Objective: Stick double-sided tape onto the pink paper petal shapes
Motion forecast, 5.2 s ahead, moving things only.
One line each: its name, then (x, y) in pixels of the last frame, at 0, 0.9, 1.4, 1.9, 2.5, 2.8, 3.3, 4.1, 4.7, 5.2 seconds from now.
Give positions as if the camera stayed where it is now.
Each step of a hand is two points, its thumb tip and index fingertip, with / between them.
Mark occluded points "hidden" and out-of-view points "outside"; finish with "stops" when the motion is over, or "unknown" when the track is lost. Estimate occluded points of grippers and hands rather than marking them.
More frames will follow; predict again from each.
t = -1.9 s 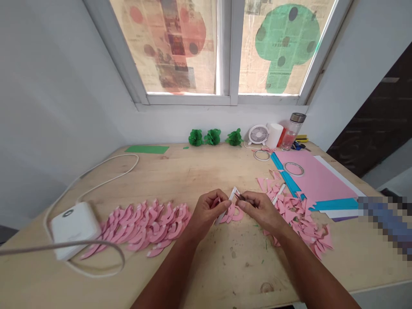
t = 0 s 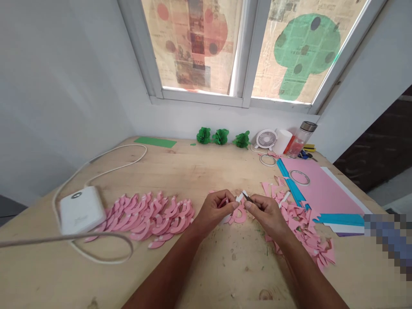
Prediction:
thin roll of double-sided tape: (230, 211) (228, 211) (229, 209) (231, 215) (230, 218) (230, 218) (231, 218) (231, 215) (232, 216) (230, 222)
left hand: (240, 204)/(233, 210) (238, 202)/(231, 207) (237, 200)/(231, 206) (239, 205)/(235, 210) (242, 209)/(235, 213) (243, 209)/(235, 214) (243, 208)/(235, 213) (241, 205)/(235, 209) (241, 208)/(235, 211) (244, 211)/(236, 215)

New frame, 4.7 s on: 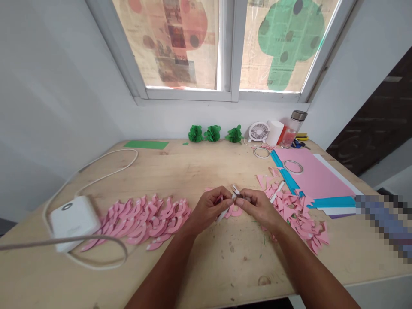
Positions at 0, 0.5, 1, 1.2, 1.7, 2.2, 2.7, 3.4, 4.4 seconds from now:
small scissors: (244, 197) (244, 199) (244, 199) (244, 199) (244, 199) (244, 199) (243, 199) (247, 196) (253, 191)
thin roll of double-sided tape: (225, 210) (223, 216) (224, 215) (224, 215) (224, 215) (224, 215) (224, 215) (224, 213) (234, 214)
left hand: (233, 201)/(228, 205) (237, 204)/(229, 209) (236, 204)/(229, 209) (236, 204)/(229, 209) (236, 203)/(229, 209) (236, 203)/(229, 208) (236, 203)/(229, 209) (235, 201)/(230, 206) (239, 204)/(240, 202)
right hand: (236, 201)/(243, 210) (235, 204)/(243, 210) (234, 204)/(244, 210) (234, 203)/(243, 210) (234, 203)/(242, 210) (234, 202)/(243, 209) (235, 201)/(240, 209) (235, 199)/(241, 204) (239, 196)/(243, 198)

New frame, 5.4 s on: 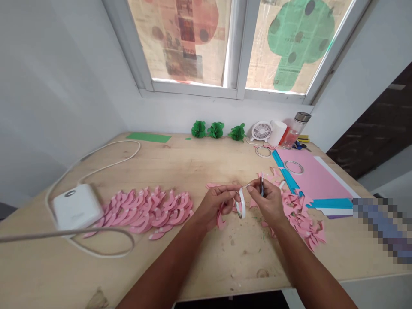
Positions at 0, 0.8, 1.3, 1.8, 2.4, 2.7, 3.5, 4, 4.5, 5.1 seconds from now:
small scissors: (261, 187) (277, 178) (286, 194) (288, 205) (287, 196) (289, 189) (248, 197) (243, 202) stops
thin roll of double-sided tape: (241, 203) (261, 185) (264, 194) (264, 196) (257, 192) stops
left hand: (236, 193)/(242, 187) (238, 199)/(244, 189) (250, 213)/(257, 200) (256, 218)/(263, 208) (258, 208)/(257, 208) (257, 208)/(259, 206) (233, 191)/(235, 191) (233, 193)/(234, 193) (235, 196)/(234, 198) (231, 198)/(233, 200)
right hand: (249, 188)/(250, 189) (273, 181)/(273, 180) (278, 196)/(280, 202) (284, 207)/(284, 210) (286, 201)/(286, 198) (290, 195)/(290, 190) (250, 198)/(249, 196) (248, 203)/(246, 200) (246, 205)/(244, 202) (246, 207)/(245, 204)

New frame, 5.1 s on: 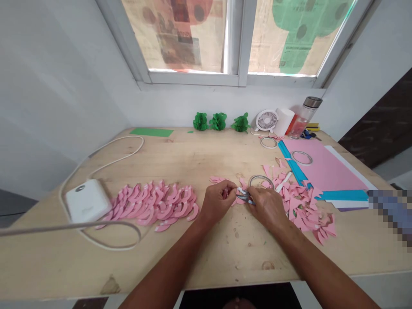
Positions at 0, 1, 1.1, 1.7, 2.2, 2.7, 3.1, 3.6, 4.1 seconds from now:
left hand: (234, 191)/(237, 193) (236, 189)/(233, 177) (236, 189)/(233, 177) (236, 191)/(235, 177) (235, 191)/(233, 176) (235, 189)/(231, 176) (229, 183)/(223, 173) (235, 184)/(229, 175) (235, 193)/(236, 180)

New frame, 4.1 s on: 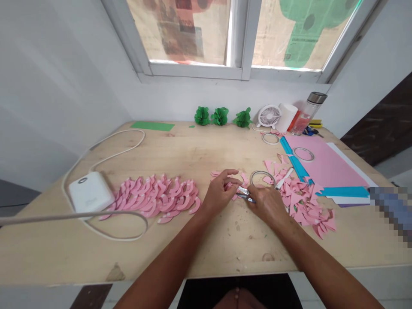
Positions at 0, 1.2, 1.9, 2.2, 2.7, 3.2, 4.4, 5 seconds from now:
left hand: (237, 187)/(239, 174) (237, 187)/(236, 165) (237, 188)/(238, 166) (238, 187)/(236, 166) (235, 187)/(235, 165) (237, 188)/(241, 168) (232, 185)/(232, 165) (236, 189)/(239, 168)

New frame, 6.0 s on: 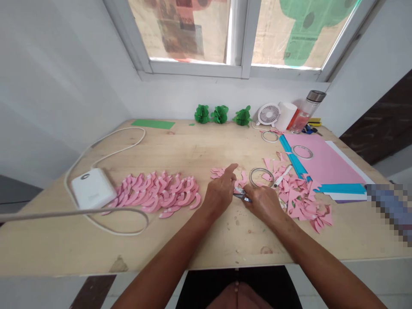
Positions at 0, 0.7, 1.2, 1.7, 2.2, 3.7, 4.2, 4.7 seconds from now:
small scissors: (243, 197) (244, 193) (244, 193) (243, 197) (254, 183) hidden (277, 181) (277, 181)
thin roll of double-sided tape: (261, 178) (261, 178) (261, 178) (261, 178) (261, 178) (259, 180) (251, 179) (254, 178)
left hand: (232, 182)/(236, 167) (235, 185)/(240, 168) (235, 186)/(244, 171) (234, 184)/(240, 170) (233, 176)/(227, 163) (229, 174)/(231, 164) (231, 177)/(233, 165) (234, 178)/(236, 168)
right hand: (247, 196)/(248, 194) (248, 193)/(250, 192) (248, 193)/(249, 192) (248, 197)/(247, 196) (255, 186)/(256, 183) (260, 173)/(259, 171) (244, 178)/(242, 179) (245, 179)/(246, 183)

